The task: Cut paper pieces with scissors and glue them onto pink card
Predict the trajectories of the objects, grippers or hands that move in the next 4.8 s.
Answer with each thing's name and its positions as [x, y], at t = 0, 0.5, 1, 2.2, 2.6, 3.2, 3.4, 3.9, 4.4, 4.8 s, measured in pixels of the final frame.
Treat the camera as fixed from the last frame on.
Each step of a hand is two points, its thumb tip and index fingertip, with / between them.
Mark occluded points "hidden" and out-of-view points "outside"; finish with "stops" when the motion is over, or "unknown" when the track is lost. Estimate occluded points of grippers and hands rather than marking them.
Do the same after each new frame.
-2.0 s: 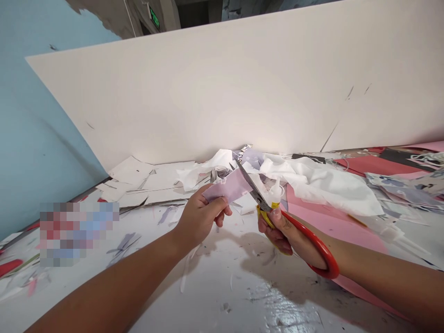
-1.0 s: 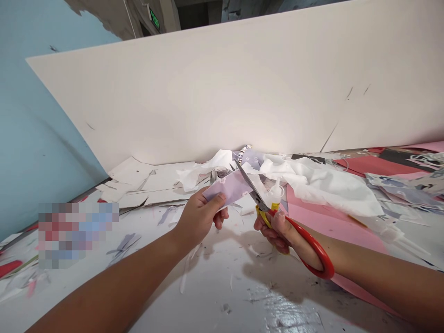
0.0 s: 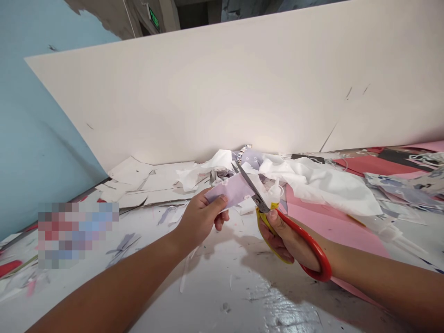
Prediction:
red and yellow handled scissors: [279, 226] [279, 231] [267, 238] [269, 249] stops
lilac patterned paper piece: [231, 191] [230, 191] [244, 201] [247, 220] [247, 220] [243, 218] [241, 223] [242, 217] [246, 225] [244, 225]
left hand: [226, 197]/[226, 204] [219, 196]/[223, 201] [237, 208]/[234, 203] [239, 215]/[240, 224] [242, 215]/[242, 223] [227, 214]/[238, 213] [228, 218]/[235, 207] [237, 208]/[237, 211] [245, 220]/[241, 222] [242, 218]/[239, 218]

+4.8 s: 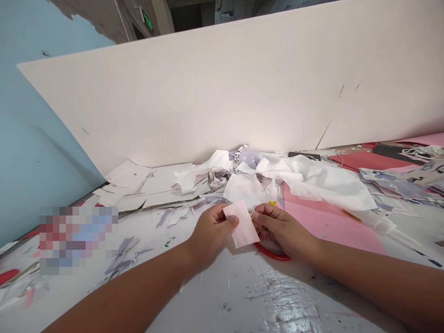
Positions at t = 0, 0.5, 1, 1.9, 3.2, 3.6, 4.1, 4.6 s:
red and yellow handled scissors: [267, 250] [267, 250] [267, 250] [261, 234] [272, 227] [273, 230] [275, 231] [283, 226]
lilac patterned paper piece: [241, 224] [235, 217] [233, 216] [226, 212] [205, 189] [207, 191] [206, 191] [198, 190]
left hand: [240, 217]/[237, 218] [231, 209]/[228, 212] [229, 206]/[225, 212] [221, 205]/[220, 200] [199, 184]/[197, 186] [201, 187]/[201, 189] [200, 186]/[200, 187] [201, 182]/[195, 177]
right hand: [252, 213]/[259, 221] [252, 220]/[259, 227] [250, 221]/[260, 227] [259, 234]/[266, 233] [257, 210]/[257, 242] [256, 209]/[258, 246] [256, 208]/[262, 249] [277, 193]/[285, 255]

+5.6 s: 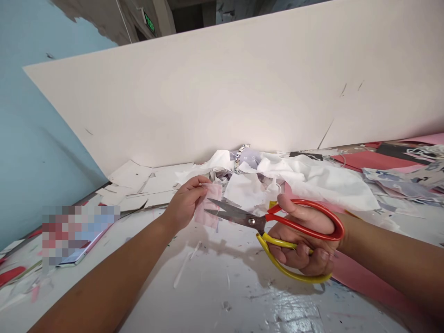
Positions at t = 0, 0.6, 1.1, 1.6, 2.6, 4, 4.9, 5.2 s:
red and yellow handled scissors: [279, 229] [281, 235] [279, 235] [280, 240] [271, 219] [275, 222] [273, 226] [277, 219]
lilac patterned paper piece: [209, 203] [212, 208] [211, 210] [212, 207] [210, 193] [221, 194] [207, 183] [202, 181]
left hand: [206, 189]/[208, 186] [212, 193]/[215, 191] [213, 195]/[215, 190] [214, 196]/[215, 193] [203, 190]/[205, 192] [226, 200]/[227, 204] [213, 193]/[212, 192] [207, 189]/[206, 190]
right hand: [271, 195]/[284, 258] [272, 200]/[291, 267] [268, 203]/[291, 267] [275, 202]/[302, 267] [271, 202]/[255, 224] [265, 212]/[257, 231] [275, 204]/[264, 245] [276, 198]/[265, 229]

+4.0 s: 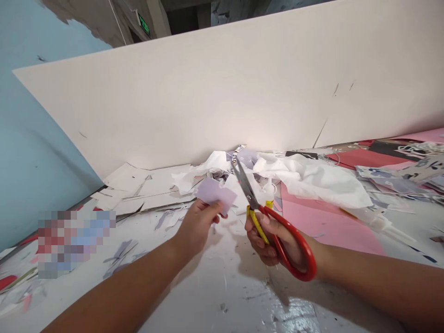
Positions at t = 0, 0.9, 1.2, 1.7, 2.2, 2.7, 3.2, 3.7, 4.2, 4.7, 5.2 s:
red and yellow handled scissors: [269, 222] [268, 226] [271, 219] [268, 221] [267, 223] [271, 220] [271, 221] [272, 220] [273, 221] [268, 209] [267, 215]
lilac patterned paper piece: [216, 195] [202, 184] [198, 182] [210, 186] [212, 187] [222, 198] [229, 206] [230, 206] [224, 200] [219, 194] [236, 217]
thin pale paper offcut: hidden hidden hidden hidden hidden hidden hidden [248, 229] [244, 227] [219, 236] [219, 236]
left hand: [221, 201]/[222, 205] [208, 195]/[207, 193] [203, 191]/[202, 191] [218, 195]/[222, 196] [219, 196]/[221, 197] [226, 207]/[227, 212] [235, 213]/[236, 223] [237, 213]/[244, 224] [229, 207]/[232, 213] [225, 204]/[226, 209] [246, 225]/[247, 232]
right hand: [259, 212]/[252, 231] [269, 204]/[259, 245] [270, 198]/[260, 229] [263, 216]/[258, 231] [262, 222]/[255, 234] [262, 226]/[258, 229] [257, 227]/[260, 231] [251, 222]/[252, 233] [251, 229]/[256, 224] [254, 208]/[256, 223] [252, 235]/[258, 227]

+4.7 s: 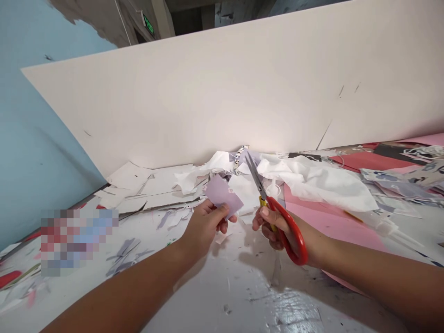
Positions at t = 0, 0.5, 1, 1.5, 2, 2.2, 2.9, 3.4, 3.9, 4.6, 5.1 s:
red and yellow handled scissors: [273, 211] [272, 217] [274, 223] [271, 237] [271, 238] [271, 238] [272, 238] [270, 238] [268, 239] [262, 232] [262, 236]
lilac patterned paper piece: [223, 195] [239, 218] [209, 184] [198, 176] [204, 180] [207, 182] [210, 184] [210, 184] [210, 185] [208, 188] [231, 205]
left hand: [229, 205]/[230, 210] [250, 227]/[251, 234] [218, 192]/[219, 199] [207, 184]/[205, 191] [215, 187]/[215, 195] [217, 189]/[217, 198] [221, 191]/[218, 202] [219, 189]/[217, 201] [214, 188]/[214, 205] [210, 190]/[213, 200] [238, 209]/[234, 226]
right hand: [258, 209]/[259, 225] [256, 237]/[262, 229] [273, 228]/[253, 228] [268, 236]/[252, 250] [268, 233]/[255, 253] [265, 230]/[254, 251] [262, 227]/[258, 252] [259, 226]/[266, 253] [256, 231]/[265, 258] [259, 238]/[267, 237] [258, 233]/[254, 229]

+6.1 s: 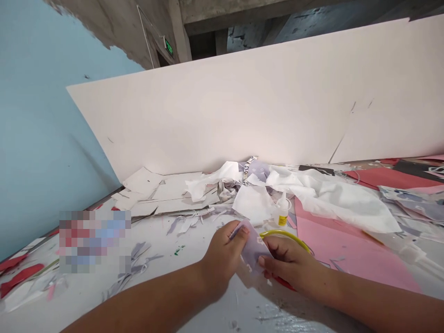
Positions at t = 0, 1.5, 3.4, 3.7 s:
red and yellow handled scissors: [281, 254] [272, 236] [297, 210] [289, 229]
lilac patterned paper piece: [251, 248] [211, 185] [233, 241] [233, 241]
left hand: [248, 228]/[243, 244] [186, 188]/[197, 181] [239, 214]/[237, 201] [230, 223]/[230, 209]
right hand: [256, 256]/[263, 265] [271, 241]/[277, 234] [286, 203]/[288, 213] [285, 212]/[277, 220]

